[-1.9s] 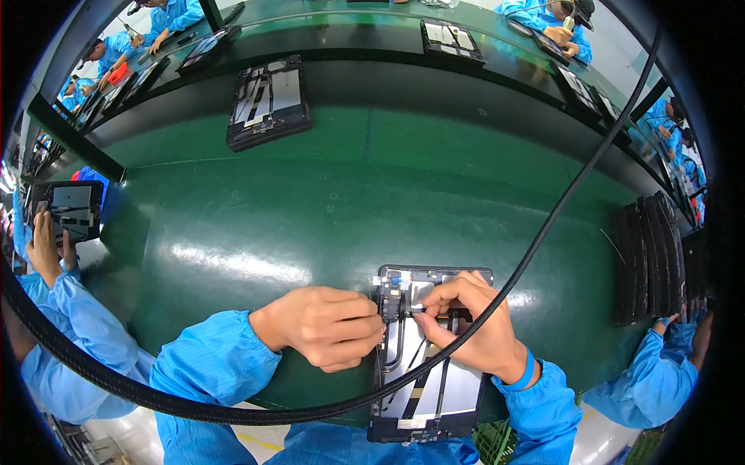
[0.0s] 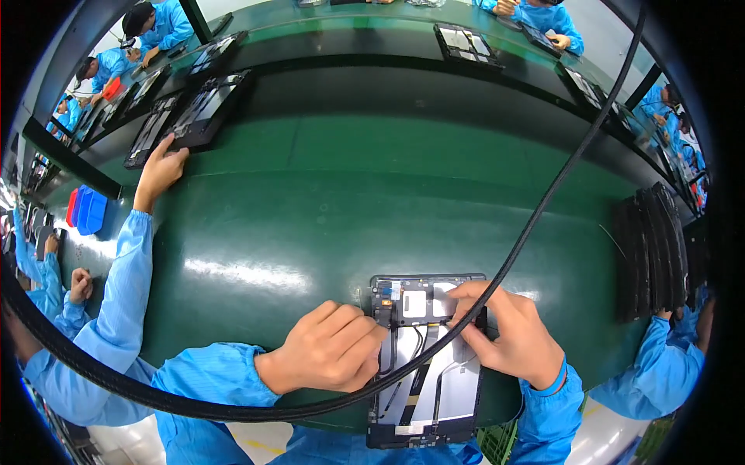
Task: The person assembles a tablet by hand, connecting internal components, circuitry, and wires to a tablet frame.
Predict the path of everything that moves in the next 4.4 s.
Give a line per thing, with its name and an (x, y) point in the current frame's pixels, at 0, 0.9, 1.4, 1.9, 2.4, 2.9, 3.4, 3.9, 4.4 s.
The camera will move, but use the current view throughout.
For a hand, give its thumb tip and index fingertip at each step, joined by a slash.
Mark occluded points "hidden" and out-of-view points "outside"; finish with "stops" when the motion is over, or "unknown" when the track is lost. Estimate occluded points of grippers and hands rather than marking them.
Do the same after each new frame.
left hand: (366, 348)/(379, 330) (429, 375)/(450, 348) (426, 378)/(449, 350) (426, 376)/(425, 361) (433, 375)/(437, 357) (438, 369)/(430, 359) (445, 369)/(434, 362) (440, 377)/(435, 352) (367, 321)/(361, 301)
right hand: (457, 327)/(456, 296) (475, 329)/(473, 293) (475, 331)/(470, 295) (468, 310)/(478, 275) (447, 303)/(455, 290) (474, 320)/(460, 262) (478, 327)/(456, 269) (480, 317)/(459, 274) (478, 318)/(457, 279)

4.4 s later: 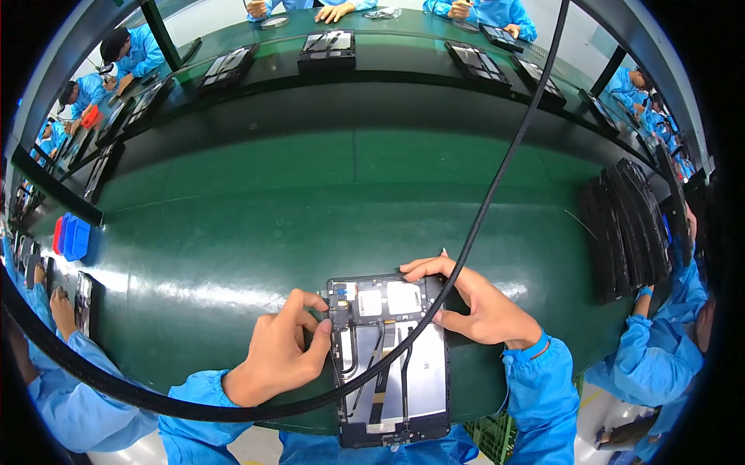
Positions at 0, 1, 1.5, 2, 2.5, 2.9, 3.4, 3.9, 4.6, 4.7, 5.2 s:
open tablet frame with circuit board and cables: (389, 359) (388, 360) (383, 361) stops
left hand: (326, 328)/(318, 309) (331, 343)/(319, 322) (341, 342)/(334, 339) (332, 359)/(331, 361) (311, 420)/(321, 408) (307, 412)/(316, 401) (307, 395)/(319, 384) (307, 397)/(324, 383) (306, 386)/(320, 372) (307, 382)/(321, 369) (327, 381)/(317, 364)
right hand: (437, 318)/(408, 280) (438, 327)/(410, 282) (371, 373)/(364, 348) (363, 375)/(359, 374) (370, 367)/(367, 371) (353, 378)/(348, 375) (357, 374)/(348, 369) (348, 363)/(355, 353) (342, 353)/(352, 343) (340, 348)/(351, 337) (338, 340)/(344, 330)

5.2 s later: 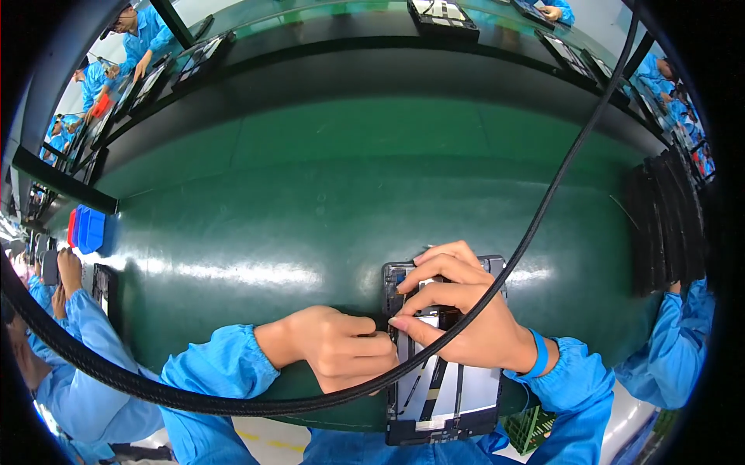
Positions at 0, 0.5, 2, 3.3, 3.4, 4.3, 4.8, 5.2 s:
open tablet frame with circuit board and cables: (443, 350) (435, 356) (436, 361) (428, 366) (428, 368) (411, 365) (406, 361) (414, 361)
left hand: (385, 370)/(375, 353) (387, 345)/(373, 326) (375, 360)/(369, 338) (379, 373)/(363, 347) (378, 368)/(364, 344) (372, 354)/(375, 323) (371, 351)/(373, 327) (368, 349)/(361, 328)

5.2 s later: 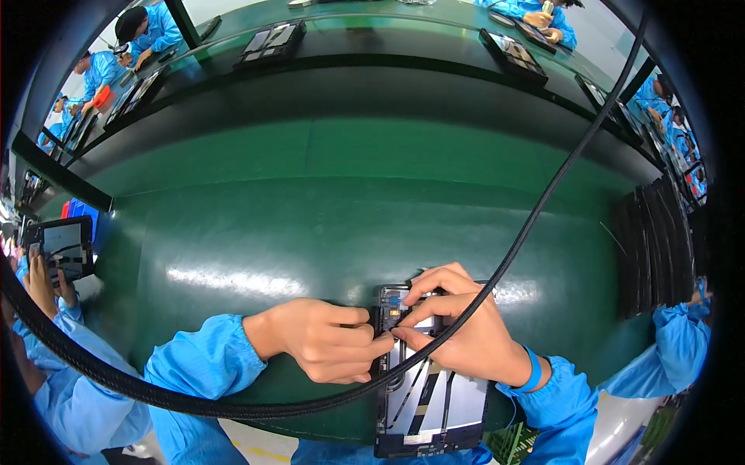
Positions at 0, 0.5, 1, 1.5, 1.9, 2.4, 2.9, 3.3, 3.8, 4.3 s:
open tablet frame with circuit board and cables: (432, 370) (436, 367) (440, 373) (414, 353) (420, 272) (376, 111) (114, 137) stops
open tablet frame with circuit board and cables: hidden hidden hidden (694, 236) (694, 236) (672, 214) (687, 188) (507, 290) (421, 330) (425, 346)
left hand: (370, 366)/(362, 345) (365, 358)/(350, 348) (360, 358)/(357, 347) outside/(394, 461) (379, 360)/(398, 356) (330, 183)/(349, 169) (333, 200)/(354, 185) (400, 288)/(390, 223) (378, 247)/(387, 214) (379, 263)/(383, 233)
right hand: (401, 336)/(407, 323) (400, 335)/(403, 323) (423, 321)/(418, 304) unknown

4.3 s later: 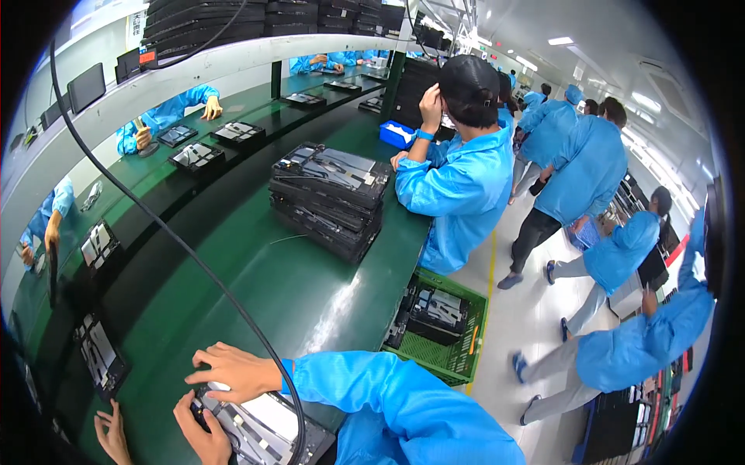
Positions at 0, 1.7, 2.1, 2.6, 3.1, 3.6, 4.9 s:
open tablet frame with circuit board and cables: (258, 428) (238, 428) (237, 431) (231, 433) (232, 429) (232, 428) (246, 423)
left hand: (202, 411)/(188, 394) (219, 432)/(195, 389) (220, 431)/(196, 385) (217, 421)/(190, 387) (221, 438)/(216, 428) (230, 440)/(217, 427) (283, 443)/(276, 426)
right hand: (214, 397)/(197, 381) (227, 397)/(227, 392) (231, 400)/(235, 391) (241, 402)/(242, 394) (239, 403)/(240, 397) (240, 409)/(242, 403) (258, 375)/(261, 368)

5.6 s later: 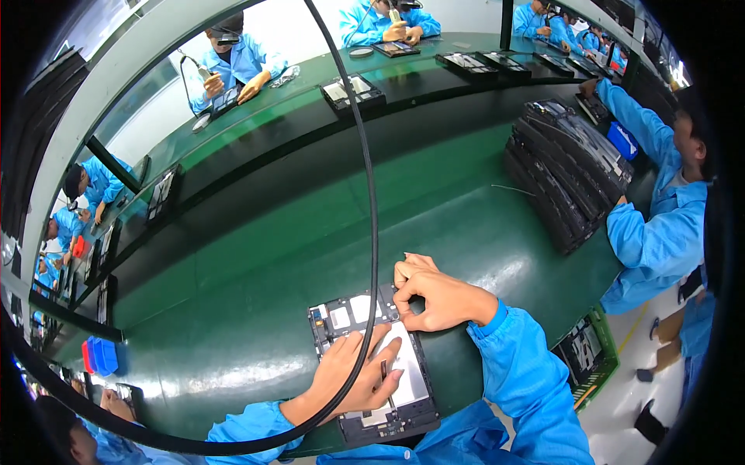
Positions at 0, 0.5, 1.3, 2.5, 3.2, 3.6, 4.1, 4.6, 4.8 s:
left hand: (398, 371)/(399, 342) (395, 370)/(395, 339) (396, 363)/(388, 351) (391, 346)/(383, 343) (392, 356)/(383, 350) (325, 338)/(328, 329) (324, 386)/(324, 380) (327, 388)/(324, 384) (329, 392)/(326, 387)
right hand: (407, 321)/(411, 318) (403, 320)/(412, 317) (403, 322)/(415, 316) (378, 311)/(375, 302) (400, 323)/(356, 293) (404, 320)/(370, 293) (353, 372)/(345, 372) (357, 369)/(343, 365) (358, 366)/(345, 360)

